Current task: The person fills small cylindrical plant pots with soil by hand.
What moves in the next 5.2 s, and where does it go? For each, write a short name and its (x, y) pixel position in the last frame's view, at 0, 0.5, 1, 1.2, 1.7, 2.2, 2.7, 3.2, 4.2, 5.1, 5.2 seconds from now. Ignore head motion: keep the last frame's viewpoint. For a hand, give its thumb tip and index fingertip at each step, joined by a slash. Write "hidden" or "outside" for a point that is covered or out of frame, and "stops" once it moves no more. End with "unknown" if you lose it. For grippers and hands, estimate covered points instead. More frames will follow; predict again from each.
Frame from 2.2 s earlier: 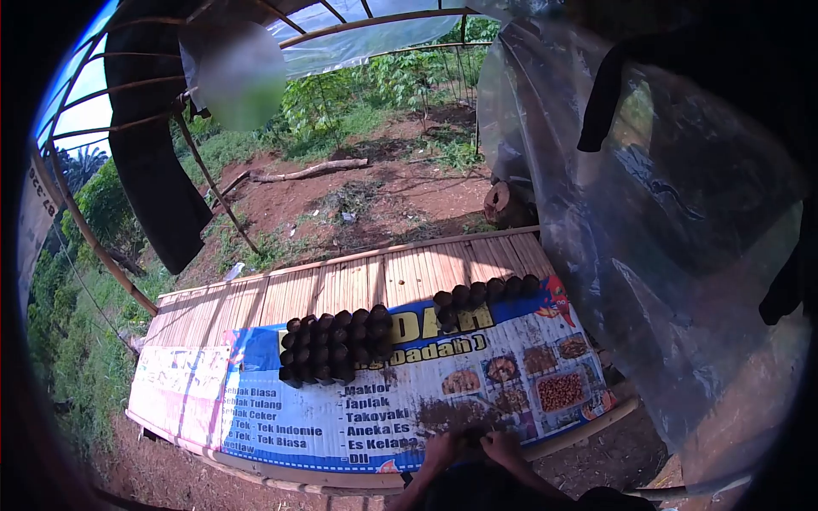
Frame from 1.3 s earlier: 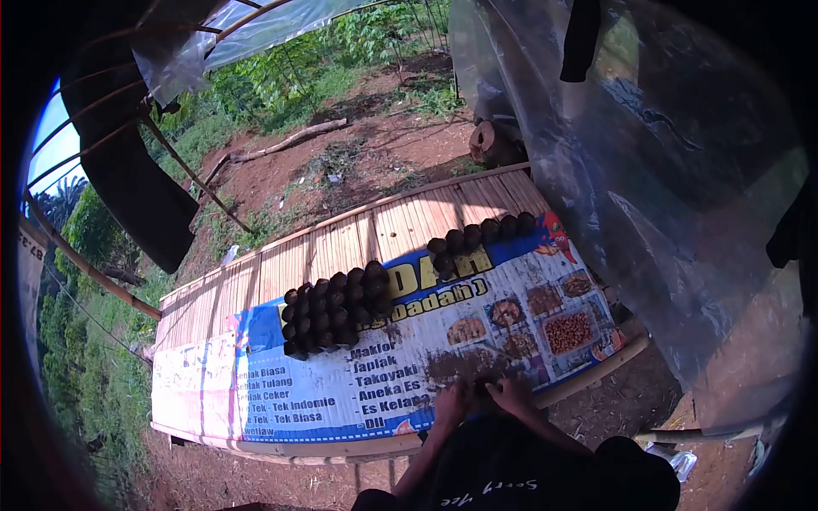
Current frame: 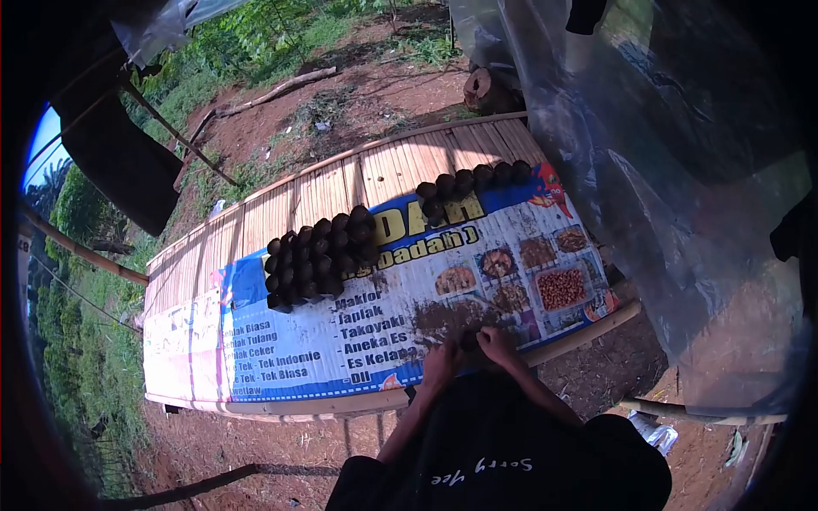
small black cylindrical plant pot: (469, 341) (473, 340) (473, 339) (474, 340) (472, 346) (476, 349) (444, 321) (365, 292) (348, 280) stops
left hand: (460, 348)/(454, 347) (461, 335)/(458, 326) (462, 338)/(459, 335) (463, 344)/(461, 335) (461, 354)/(458, 350) (461, 356)/(458, 342) (436, 339)/(428, 317) (368, 308)/(357, 301) (411, 329)/(404, 318) (445, 320)/(426, 305) (458, 313)/(440, 297)
right hand: (476, 334)/(481, 336) (475, 349)/(484, 350) (482, 342)/(487, 347) (482, 341)/(488, 345) (482, 344)/(488, 349) (485, 354)/(487, 335) (446, 334)/(448, 307) (372, 304)/(372, 282) (471, 331)/(474, 303) (501, 318)/(495, 296) (517, 308)/(509, 288)

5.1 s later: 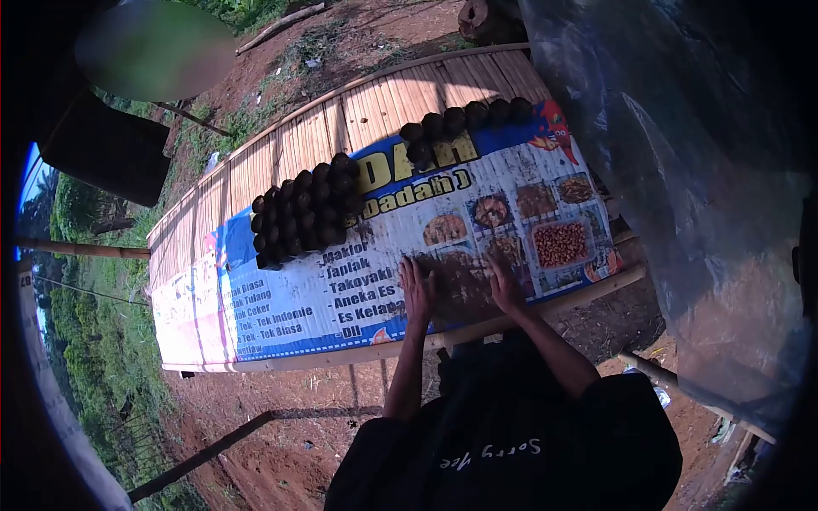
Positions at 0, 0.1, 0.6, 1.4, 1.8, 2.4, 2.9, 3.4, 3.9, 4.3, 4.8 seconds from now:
small black cylindrical plant pot: (419, 152) (419, 152) (419, 152) (419, 151) (432, 193) (464, 287) stops
left hand: (433, 274)/(413, 258) (446, 267)/(428, 249) (429, 216)/(421, 205) (413, 156)/(403, 163) (421, 197)/(421, 203) (448, 295)/(448, 296) (432, 322)/(430, 320) (409, 339)/(409, 338) (415, 335)/(414, 331) (427, 338)/(426, 335) (435, 331)/(433, 329)
right hand: (492, 274)/(486, 251) (509, 265)/(501, 243) (502, 234)/(493, 218) (425, 153)/(435, 154) (446, 193)/(449, 195) (478, 283)/(479, 278) (467, 292)/(462, 288) (470, 298)/(470, 291) (459, 272)/(457, 266) (465, 294)/(463, 288) (466, 293)/(464, 286)

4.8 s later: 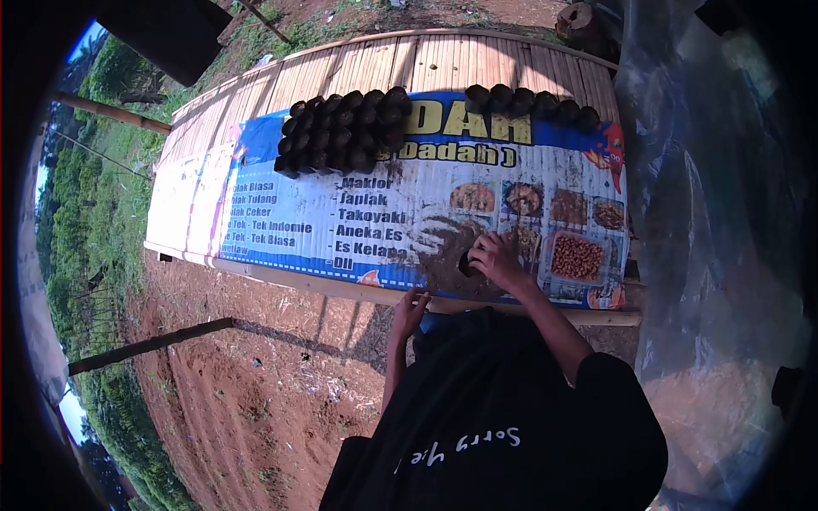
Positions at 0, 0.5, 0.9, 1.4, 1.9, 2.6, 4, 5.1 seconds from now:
left hand: (427, 293)/(425, 290) (436, 275)/(431, 273) (430, 283)/(429, 281) (424, 283)/(424, 279) (424, 290)/(424, 287) (426, 284)/(424, 280) (471, 263)/(454, 252) (464, 256)/(459, 256)
right hand: (472, 266)/(474, 259) (465, 264)/(467, 260) (476, 259)/(481, 255) (489, 181)/(496, 150) (473, 267)/(474, 262) (471, 267)/(474, 260) (486, 263)/(501, 265) (489, 257)/(492, 257)

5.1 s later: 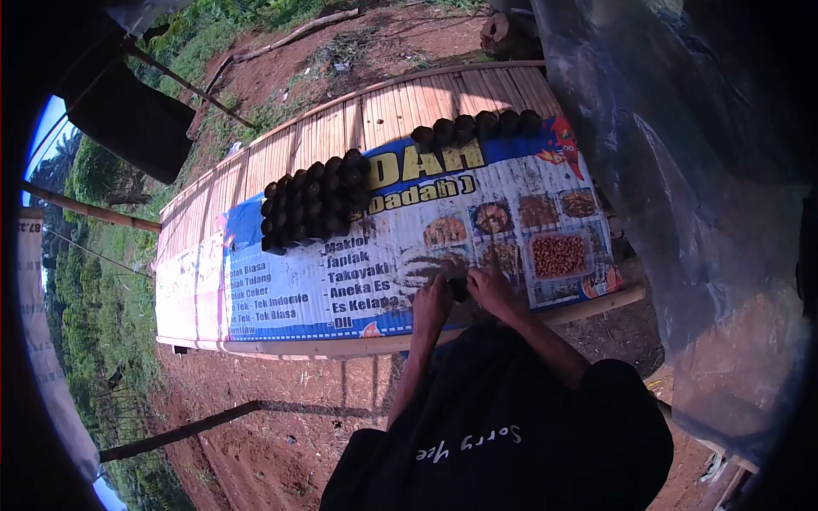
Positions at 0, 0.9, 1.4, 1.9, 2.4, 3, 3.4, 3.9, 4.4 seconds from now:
small thin wooden stick: hidden (501, 254) (488, 271) (482, 273) (484, 271) (487, 262) (500, 261) (475, 286) hidden
left hand: (447, 286)/(443, 287) (455, 296)/(449, 296) (457, 291)/(454, 281) (454, 288)/(452, 280) (456, 292)/(448, 291) (308, 184)/(272, 182) (447, 260)/(426, 236) (459, 309)/(443, 285) (464, 298)/(452, 273)
right hand: (469, 280)/(473, 279) (504, 274)/(500, 260) (491, 275)/(488, 267) (491, 276)/(490, 268) (493, 273)/(492, 265) (495, 271)/(493, 261) (506, 270)/(506, 258) (482, 285)/(485, 280) (466, 289)/(464, 279)

